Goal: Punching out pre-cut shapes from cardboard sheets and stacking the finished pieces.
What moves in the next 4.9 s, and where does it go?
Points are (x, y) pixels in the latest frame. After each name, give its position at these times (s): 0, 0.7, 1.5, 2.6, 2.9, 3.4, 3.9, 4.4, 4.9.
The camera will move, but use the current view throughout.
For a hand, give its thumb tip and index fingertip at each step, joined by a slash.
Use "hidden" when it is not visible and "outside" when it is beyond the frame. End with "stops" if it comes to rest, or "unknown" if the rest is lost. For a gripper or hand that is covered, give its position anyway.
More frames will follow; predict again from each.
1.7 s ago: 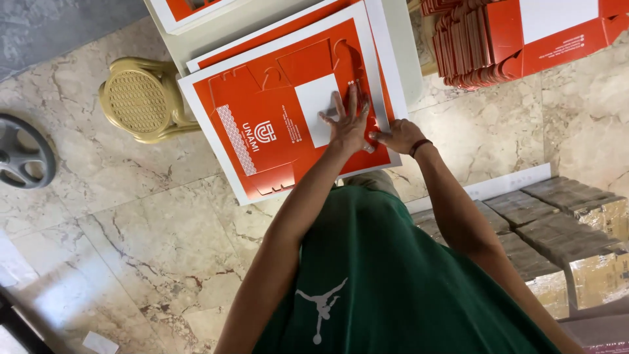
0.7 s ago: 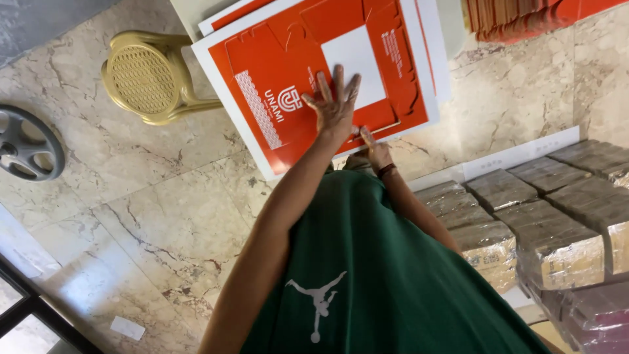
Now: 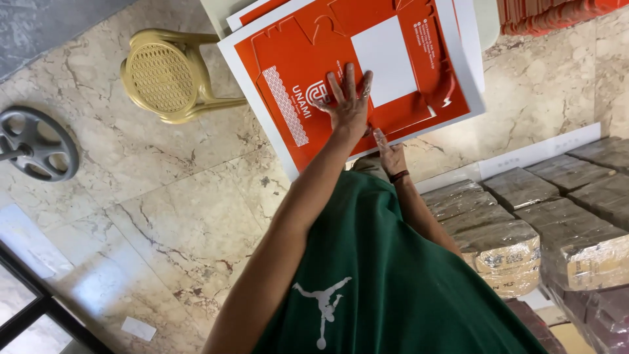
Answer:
white-edged red cardboard sheet frame: (349, 74) (350, 74) (351, 66) (355, 61) (362, 71) (371, 76) outside outside outside
left hand: (362, 127)/(366, 73) (333, 131)/(356, 92) (299, 125)/(271, 111) (282, 125)/(248, 124) (304, 134)/(274, 133) (295, 140)/(272, 133) (244, 54)/(213, 49) outside outside
right hand: (375, 137)/(373, 131) (373, 124)/(371, 122) (391, 146)/(393, 154) (451, 33)/(474, 13) (446, 52)/(471, 38) (457, 42)/(475, 22) outside outside outside

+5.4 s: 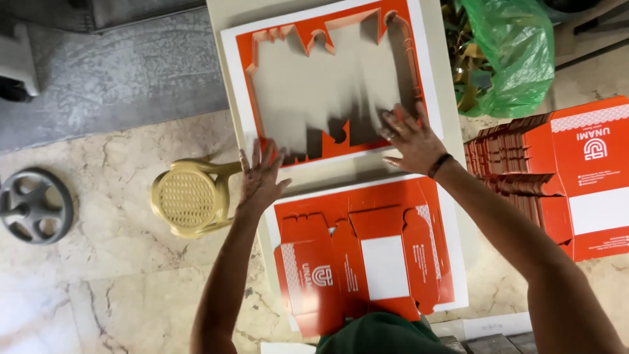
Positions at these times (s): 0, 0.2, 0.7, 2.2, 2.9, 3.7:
red die-cut box blank: (359, 267) (359, 267) (357, 258) outside (566, 185) (593, 187)
white-edged red cardboard sheet frame: (332, 87) (336, 105) stops
red die-cut box blank: hidden hidden hidden (409, 256) (409, 256) (376, 259)
white-edged red cardboard sheet frame: (364, 254) (364, 254) (364, 254) (364, 254) (364, 254) (376, 242)
left hand: (286, 183)/(284, 155) (284, 227)/(258, 203) (296, 292)/(271, 278) (598, 117)/(608, 92) (525, 144)/(513, 126) (296, 223)/(275, 207)
right hand: (388, 163)/(384, 133) (417, 197)/(425, 176) (409, 264)/(427, 247) outside/(620, 265) (610, 223)/(619, 225) (463, 291)/(471, 284)

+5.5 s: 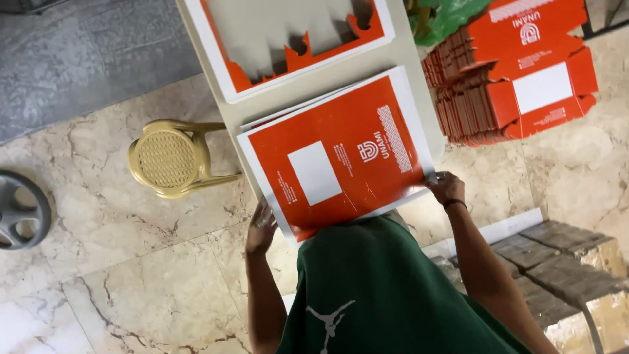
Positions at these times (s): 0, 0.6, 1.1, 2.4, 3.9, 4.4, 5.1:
red die-cut box blank: (336, 159) (356, 168) (353, 158) (344, 156) (351, 159) stops
white-edged red cardboard sheet frame: (336, 157) (356, 164) (352, 154) (344, 153) (356, 159) stops
left hand: (270, 211)/(266, 198) (290, 235)/(276, 224) (344, 201)/(310, 188) (371, 167)/(375, 123) (366, 194)/(387, 160) (339, 201)/(366, 171) (313, 221)/(330, 178)
right hand: (425, 182)/(436, 176) (432, 195)/(441, 192) (419, 173)/(419, 174) (376, 88)/(387, 97) (377, 200)/(388, 219) (365, 207)/(365, 202) (343, 216)/(342, 217)

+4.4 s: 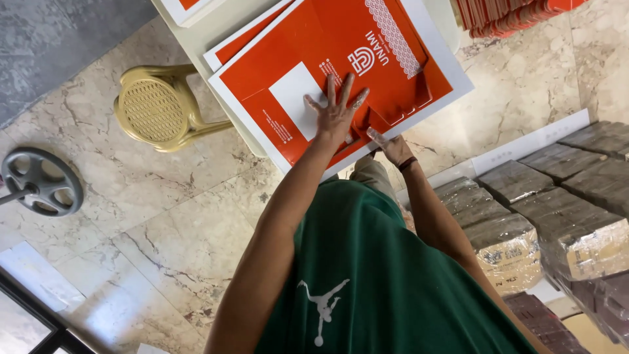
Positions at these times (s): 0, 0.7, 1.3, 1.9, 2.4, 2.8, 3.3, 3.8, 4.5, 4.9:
red die-cut box blank: (336, 84) (342, 79) (343, 73) (343, 72) (360, 92) (359, 87) (313, 104) (312, 104) (315, 97) (320, 97)
white-edged red cardboard sheet frame: (340, 81) (345, 77) (347, 71) (346, 72) (360, 87) (361, 82) (310, 100) (309, 95) (312, 91) (314, 92)
left hand: (339, 131)/(366, 91) (314, 157)/(324, 106) (309, 146)/(326, 102) (310, 117)/(311, 81) (310, 74)/(298, 53) (283, 115)/(279, 120) (354, 166)/(357, 162) (387, 135)/(381, 93) (384, 91)/(380, 65) (275, 170)/(260, 170)
right hand: (369, 134)/(370, 129) (345, 148)/(346, 149) (344, 162)/(347, 173) (315, 172)/(327, 145) (356, 164)/(358, 178) (392, 160)/(400, 157) (434, 60)/(452, 62) (391, 111)/(400, 108) (404, 100)/(415, 106) (406, 118)/(406, 128)

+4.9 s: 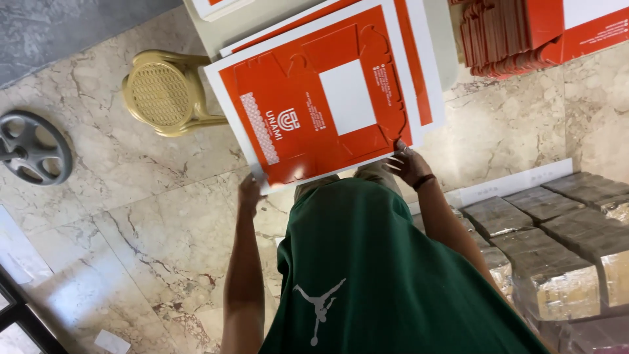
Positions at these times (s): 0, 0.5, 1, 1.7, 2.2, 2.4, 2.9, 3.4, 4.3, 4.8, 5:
red die-cut box blank: (319, 106) (337, 100) (342, 97) (344, 97) (342, 95) (341, 105) (339, 100) (338, 101) (337, 103) (350, 82) (354, 85)
white-edged red cardboard sheet frame: (314, 100) (329, 99) (338, 96) (341, 96) (338, 92) (340, 99) (335, 91) (338, 93) (336, 107) (346, 77) (346, 85)
left hand: (266, 168)/(252, 166) (269, 173)/(244, 150) (352, 145)/(348, 92) (340, 129)/(344, 94) (337, 136)/(330, 90) (341, 136)/(330, 89) (282, 142)/(251, 125) (291, 156)/(267, 157) (280, 163)/(263, 164) (275, 165)/(260, 155) (274, 159)/(260, 152)
right hand: (395, 138)/(395, 148) (374, 145)/(366, 160) (365, 144)/(362, 146) (355, 133)/(362, 156) (360, 142)/(359, 168) (364, 144)/(359, 158) (410, 135)/(411, 131) (413, 79)/(434, 74) (416, 80)/(431, 65) (418, 66)/(444, 44) (427, 57)/(446, 30)

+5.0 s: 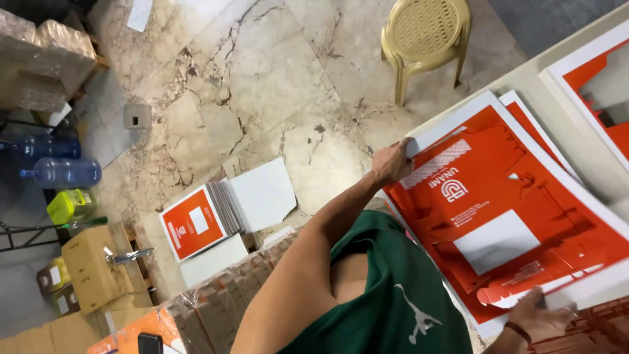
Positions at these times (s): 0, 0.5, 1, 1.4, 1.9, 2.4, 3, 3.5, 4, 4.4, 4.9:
red die-cut box blank: (482, 218) (490, 223) (462, 217) (462, 217) (462, 217) (462, 217) (474, 203) (446, 192) (466, 196) (534, 286) outside
white-edged red cardboard sheet frame: (496, 216) (559, 210) outside outside outside stops
left hand: (406, 159)/(408, 143) (435, 149)/(438, 122) (582, 59)/(588, 27) (622, 45)/(619, 13) (560, 103)/(572, 99) (488, 136)/(494, 101) (452, 163)/(457, 133) (431, 132)/(442, 126) (444, 146)/(465, 130) (595, 235)/(618, 230) outside
right hand: (537, 288)/(571, 303) (582, 305)/(620, 323) outside outside outside (567, 264)/(597, 270) (514, 268)/(531, 280) (480, 268)/(487, 267) (489, 281)/(498, 281) outside outside

